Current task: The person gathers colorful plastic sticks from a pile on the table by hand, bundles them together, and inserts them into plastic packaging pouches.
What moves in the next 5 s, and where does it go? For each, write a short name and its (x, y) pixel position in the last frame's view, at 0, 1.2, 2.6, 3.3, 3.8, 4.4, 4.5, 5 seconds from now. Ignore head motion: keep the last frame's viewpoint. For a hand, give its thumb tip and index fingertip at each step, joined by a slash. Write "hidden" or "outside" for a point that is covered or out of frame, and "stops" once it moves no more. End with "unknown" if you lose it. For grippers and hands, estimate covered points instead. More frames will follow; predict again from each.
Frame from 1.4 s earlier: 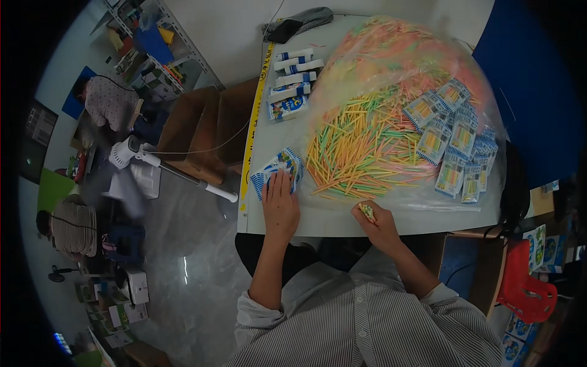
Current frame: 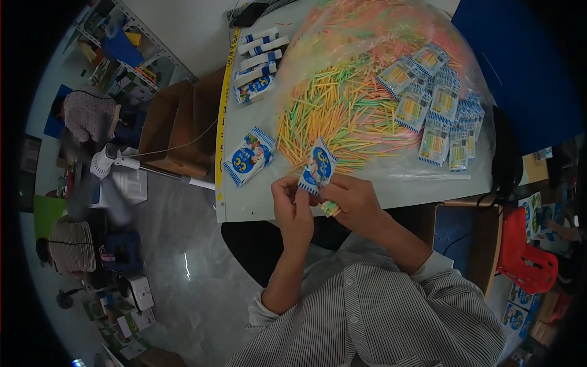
blue and white plastic pouch: (317, 168) (316, 177) (301, 173) (344, 188) (324, 189) (426, 131) stops
bundle of colorful plastic sticks: (330, 208) (343, 166) (305, 171) hidden hidden hidden hidden hidden
left hand: (308, 187)/(298, 179) (314, 192)/(309, 181) (294, 171)/(291, 174) (335, 197)/(329, 192) (329, 200)/(329, 192) (323, 195)/(322, 185) (324, 196)/(322, 186) (311, 197)/(308, 185)
right hand: (321, 200)/(328, 194) (331, 175)/(336, 161) (327, 194)/(318, 142) (345, 198)/(345, 179) (345, 205)/(346, 193) (427, 142)/(441, 131) (429, 138)/(445, 126) (329, 137)/(301, 125)

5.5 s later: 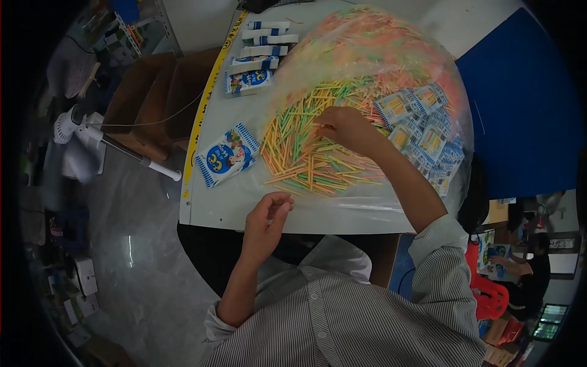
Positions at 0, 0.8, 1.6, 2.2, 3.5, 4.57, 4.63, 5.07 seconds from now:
bundle of colorful plastic sticks: (320, 127) (338, 130) (307, 123) (309, 134) hidden hidden hidden hidden
left hand: (286, 205)/(288, 197) (345, 142)/(342, 132) (307, 115)/(316, 113) (316, 131)/(318, 127) (300, 128)/(315, 126) (335, 142)/(344, 140) (332, 142)/(339, 135) (324, 135)/(316, 123)
right hand: (319, 136)/(317, 126) (343, 127)/(336, 132) (343, 136)/(337, 128) (326, 179)/(318, 169) (308, 142)/(305, 137) (322, 133)/(310, 124) (318, 135)/(305, 124) (308, 135)/(297, 130)

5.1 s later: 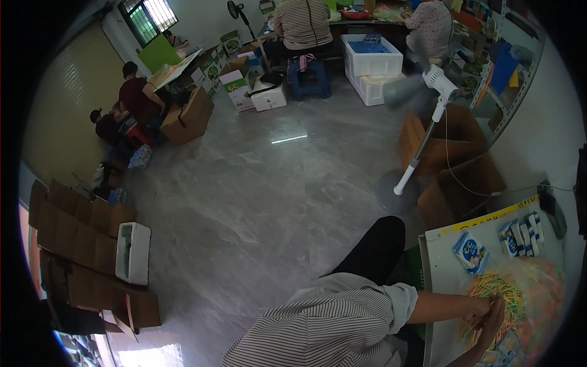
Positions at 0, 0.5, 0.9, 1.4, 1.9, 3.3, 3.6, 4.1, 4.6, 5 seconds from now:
bundle of colorful plastic sticks: hidden hidden (481, 293) (477, 292) (494, 299) (469, 322) (464, 320) (450, 320) (452, 312) (451, 318)
left hand: (491, 310)/(493, 301) (496, 301)/(495, 299) (484, 293)/(485, 297) (484, 291)/(484, 296) (497, 296)/(499, 298) (469, 327)/(466, 332) (466, 323)/(460, 330) (453, 324)/(450, 329) (450, 318)/(449, 323) (448, 325)/(443, 330)
right hand: (500, 301)/(497, 293) (499, 321)/(494, 309) (487, 314)/(486, 308) (493, 308)/(495, 303) (494, 306)/(492, 308) (491, 320)/(478, 307) (492, 318)/(475, 303) (456, 323)/(458, 320) stops

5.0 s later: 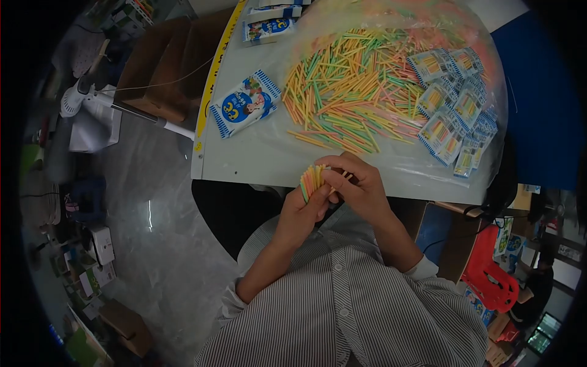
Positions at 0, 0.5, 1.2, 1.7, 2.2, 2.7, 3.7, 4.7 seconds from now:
bundle of colorful plastic sticks: (315, 181) (312, 186) (309, 189) (308, 194) (313, 195) (318, 198) (313, 208) (291, 149)
left hand: (324, 187)/(330, 193) (321, 188)/(329, 197) (312, 196)/(321, 196) (312, 200)/(320, 200) (311, 200)/(319, 206) (313, 205)/(320, 210) (324, 209)/(331, 217) (298, 149)/(307, 150)
right hand: (328, 176)/(324, 167) (326, 177)/(324, 170) (318, 187)/(317, 177) (314, 192)/(313, 182) (309, 196)/(311, 189) (307, 198)/(306, 189) (315, 200)/(311, 199) (345, 192)/(349, 186)

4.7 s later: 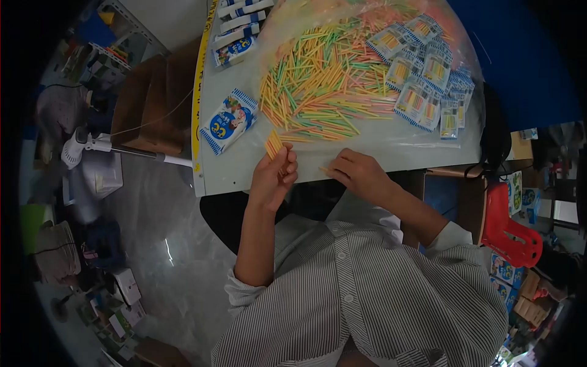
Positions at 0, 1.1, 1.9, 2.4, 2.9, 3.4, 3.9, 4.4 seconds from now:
blue and white plastic pouch: (228, 121) (228, 121) (229, 116) (215, 106) (280, 147) (328, 149) (313, 128) (302, 130)
bundle of colorful plastic sticks: (275, 150) (316, 158) (353, 138) (340, 141) (345, 97) (340, 100) (354, 113) (318, 149)
left hand: (281, 148)/(289, 147) (315, 175)/(327, 176) (247, 128)/(242, 126) (206, 112)/(200, 112) (272, 122)/(278, 128) (310, 135)/(316, 137) (300, 133)/(285, 123) (290, 142)/(287, 140)
right hand: (333, 177)/(336, 171) (307, 161)/(294, 178) (341, 138)/(343, 146) (333, 144)/(334, 150) (348, 73)/(347, 88) (342, 88)/(338, 99) (332, 131)/(329, 115) (300, 154)/(312, 146)

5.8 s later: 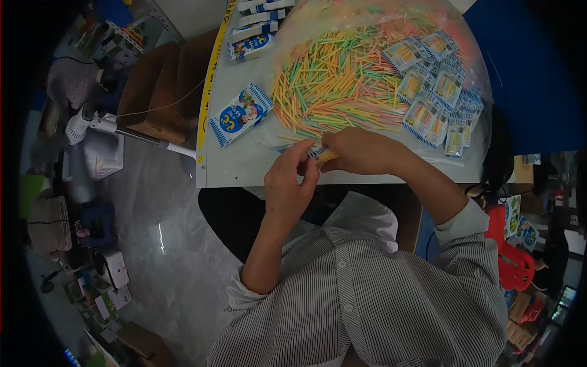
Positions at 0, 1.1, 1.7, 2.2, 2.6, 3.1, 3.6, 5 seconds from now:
blue and white plastic pouch: (312, 151) (308, 129) (315, 159) (444, 65) (436, 65) stops
bundle of colorful plastic sticks: (327, 156) (331, 137) hidden hidden hidden hidden hidden hidden
bundle of colorful plastic sticks: hidden hidden hidden hidden hidden hidden (347, 61) (297, 101)
left hand: (313, 160)/(310, 141) (289, 128)/(285, 120) (310, 160)/(310, 151) (305, 166)/(321, 150) (274, 308)/(326, 264) (196, 291)/(248, 277) (299, 108)/(301, 96) (297, 92)/(305, 86)
right hand: (326, 172)/(331, 149) (327, 140)/(326, 116) (344, 167)/(346, 152) (453, 68)/(470, 63) (381, 102)/(382, 90) (343, 79)/(336, 75) (335, 60)/(342, 66) (341, 104)/(317, 100)

